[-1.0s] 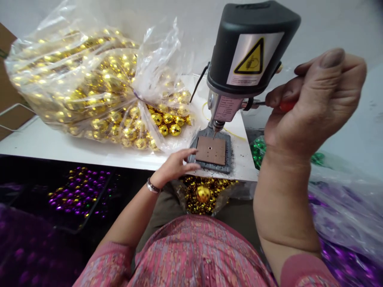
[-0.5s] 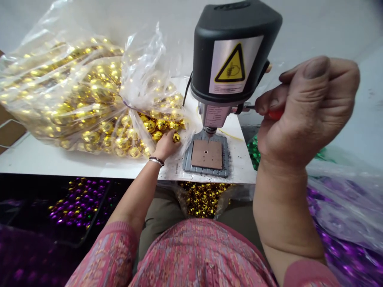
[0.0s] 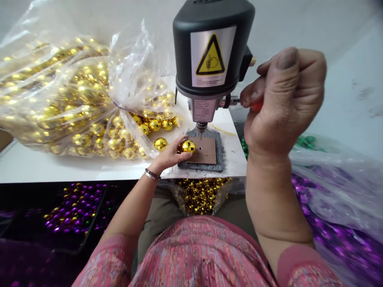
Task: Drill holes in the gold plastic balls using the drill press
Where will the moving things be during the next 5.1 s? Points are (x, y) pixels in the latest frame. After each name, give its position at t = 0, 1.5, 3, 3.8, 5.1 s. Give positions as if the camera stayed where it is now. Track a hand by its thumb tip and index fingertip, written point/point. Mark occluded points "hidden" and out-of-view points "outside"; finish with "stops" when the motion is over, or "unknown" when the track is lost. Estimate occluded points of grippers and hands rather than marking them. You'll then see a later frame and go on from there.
drill press lever with red handle: (256, 104) (261, 92) (238, 105) (257, 100) (255, 104)
gold plastic ball: (189, 147) (202, 144) (201, 144) (195, 183) hidden
gold plastic ball: (160, 144) (160, 144) (160, 144) (160, 144) (179, 147)
left hand: (191, 154)/(188, 138) (203, 154)/(201, 136) (204, 154)/(202, 137) (197, 195)/(195, 170) (179, 147)/(179, 136)
right hand: (292, 55)/(260, 72) (285, 19)/(263, 57) (292, 79)/(255, 106) (289, 41)/(258, 68) (288, 47)/(258, 73)

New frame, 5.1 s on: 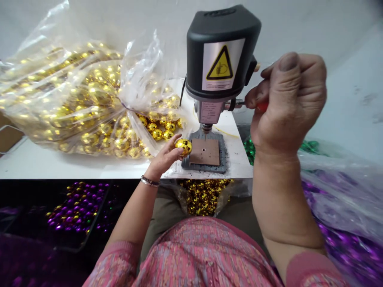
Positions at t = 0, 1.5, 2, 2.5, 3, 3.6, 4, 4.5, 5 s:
drill press lever with red handle: (260, 106) (264, 55) (267, 55) (253, 105) (240, 111) (237, 112) (259, 102) (261, 104) (262, 103)
gold plastic ball: (184, 147) (204, 145) (206, 145) (205, 146) (206, 146) (206, 145) (205, 147) (200, 170) (201, 189)
left hand: (184, 148)/(183, 136) (208, 153)/(203, 136) (210, 150)/(204, 137) (210, 151)/(205, 139) (210, 152)/(205, 138) (210, 152)/(204, 138) (208, 155)/(204, 139) (202, 180)/(201, 159) (200, 186)/(198, 166)
right hand: (292, 56)/(264, 78) outside/(265, 25) outside/(268, 23) (282, 53)/(256, 66) (275, 104)/(252, 109) (268, 126)/(252, 129) (292, 54)/(273, 75) (291, 53)/(266, 70) (295, 49)/(271, 73)

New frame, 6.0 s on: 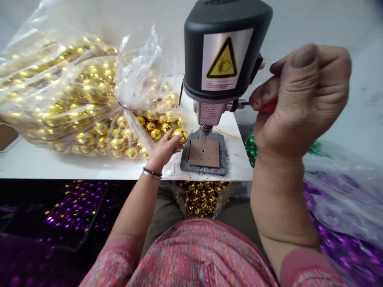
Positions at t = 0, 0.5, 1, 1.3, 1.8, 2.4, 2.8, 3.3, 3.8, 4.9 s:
drill press lever with red handle: (268, 107) (273, 78) (272, 48) (279, 71) (243, 111) (240, 115) (240, 115) (272, 92) (275, 90) (273, 94)
gold plastic ball: (180, 136) (197, 146) (204, 147) (204, 146) (205, 147) (205, 147) (205, 147) (205, 149) (200, 170) hidden
gold plastic ball: (156, 135) (156, 135) (156, 135) (156, 135) (156, 135) (156, 135) (156, 135) (156, 135) (156, 135) (179, 140)
left hand: (182, 135)/(180, 132) (203, 150)/(198, 140) (208, 155)/(204, 138) (209, 155)/(203, 138) (209, 155)/(205, 139) (209, 156)/(205, 139) (209, 155)/(205, 139) (207, 158)/(204, 140) (200, 179)/(200, 159) (181, 143)/(179, 133)
right hand: (310, 50)/(274, 72) (299, 6)/(291, 38) outside/(269, 16) (303, 8)/(282, 32) (277, 98)/(255, 107) (275, 124)/(253, 124) (272, 133)/(253, 133) (309, 21)/(282, 53) (306, 21)/(288, 48) (307, 21)/(288, 52)

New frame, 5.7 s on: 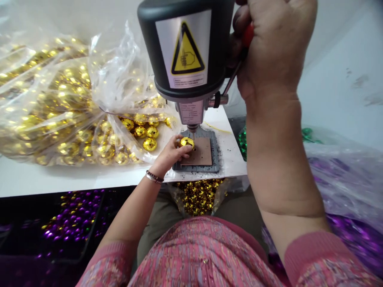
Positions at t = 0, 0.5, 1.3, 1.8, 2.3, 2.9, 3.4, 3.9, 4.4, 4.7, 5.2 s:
drill press lever with red handle: (247, 37) (239, 61) (224, 109) (219, 111) (221, 107) (246, 88) (243, 93) (245, 96) (247, 88) (250, 88) (249, 93)
gold plastic ball: (187, 144) (196, 145) (196, 146) (195, 146) (195, 146) (188, 178) hidden hidden hidden hidden hidden
gold plastic ball: (150, 144) (150, 144) (150, 144) (150, 144) (150, 144) (150, 144) (151, 145) (170, 144) (183, 144) (188, 143) (195, 145)
left hand: (191, 145)/(185, 136) (199, 154)/(194, 136) (200, 154)/(195, 136) (200, 155)/(196, 138) (200, 155)/(196, 138) (190, 189)/(193, 166) (148, 139)/(147, 139) (173, 147)/(173, 139) (188, 146)/(186, 140) (195, 148)/(189, 138) (200, 153)/(194, 136)

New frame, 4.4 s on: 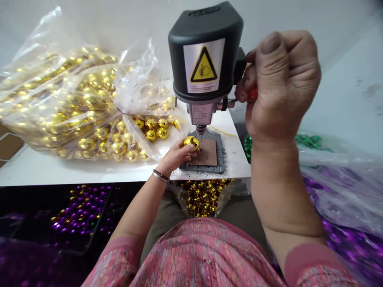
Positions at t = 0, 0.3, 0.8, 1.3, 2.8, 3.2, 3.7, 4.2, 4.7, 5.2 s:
drill press lever with red handle: (252, 93) (254, 93) (253, 97) (235, 108) (250, 101) (249, 104) (249, 105) (247, 110) stops
gold plastic ball: (191, 144) (196, 144) (202, 146) (202, 146) (200, 149) (198, 183) hidden hidden hidden hidden
gold plastic ball: hidden hidden hidden hidden hidden (151, 136) (162, 131) (162, 141) (140, 165) hidden
left hand: (195, 146)/(193, 140) (201, 148)/(196, 139) (206, 154)/(200, 137) (206, 154)/(202, 139) (204, 158)/(200, 142) (196, 184)/(196, 162) (168, 136)/(164, 129) (161, 135)/(173, 140) (129, 157)/(146, 160) (156, 135)/(153, 129)
right hand: (271, 34)/(259, 59) (276, 31)/(260, 60) (268, 40)/(255, 69) (256, 92)/(238, 112) (272, 49)/(248, 78) (269, 51)/(252, 73) (268, 60)/(247, 79) (267, 69)/(248, 84) (267, 71)/(250, 87) (263, 73)/(247, 90)

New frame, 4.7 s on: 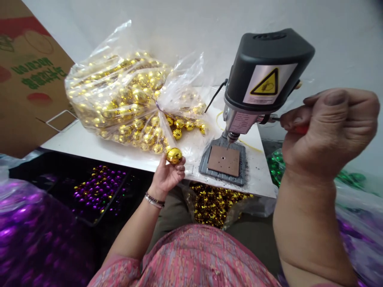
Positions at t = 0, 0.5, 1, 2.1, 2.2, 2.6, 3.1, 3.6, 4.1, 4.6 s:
drill press lever with red handle: (299, 128) (298, 127) (298, 127) (301, 120) (302, 123) (300, 121) (284, 122) (278, 124) (274, 128) (305, 119)
gold plastic ball: hidden (178, 124) (194, 139) (218, 151) (220, 151) (224, 154) (225, 154) (225, 154) (225, 154) (219, 161)
left hand: (158, 148)/(172, 153) (183, 134)/(180, 128) (197, 140)/(194, 132) (222, 158)/(218, 144) (223, 159)/(220, 144) (227, 162)/(226, 144) (227, 163)/(225, 144) (228, 163)/(227, 146) (227, 163)/(227, 146) (221, 171)/(221, 152)
right hand: (337, 92)/(308, 104) (330, 93)/(303, 106) (330, 97)/(305, 104) (334, 99)/(303, 103) (336, 100)/(303, 102) (335, 100)/(304, 105) (309, 116)/(284, 128) (299, 134)/(280, 137) (299, 146)/(278, 147) (347, 71)/(315, 90)

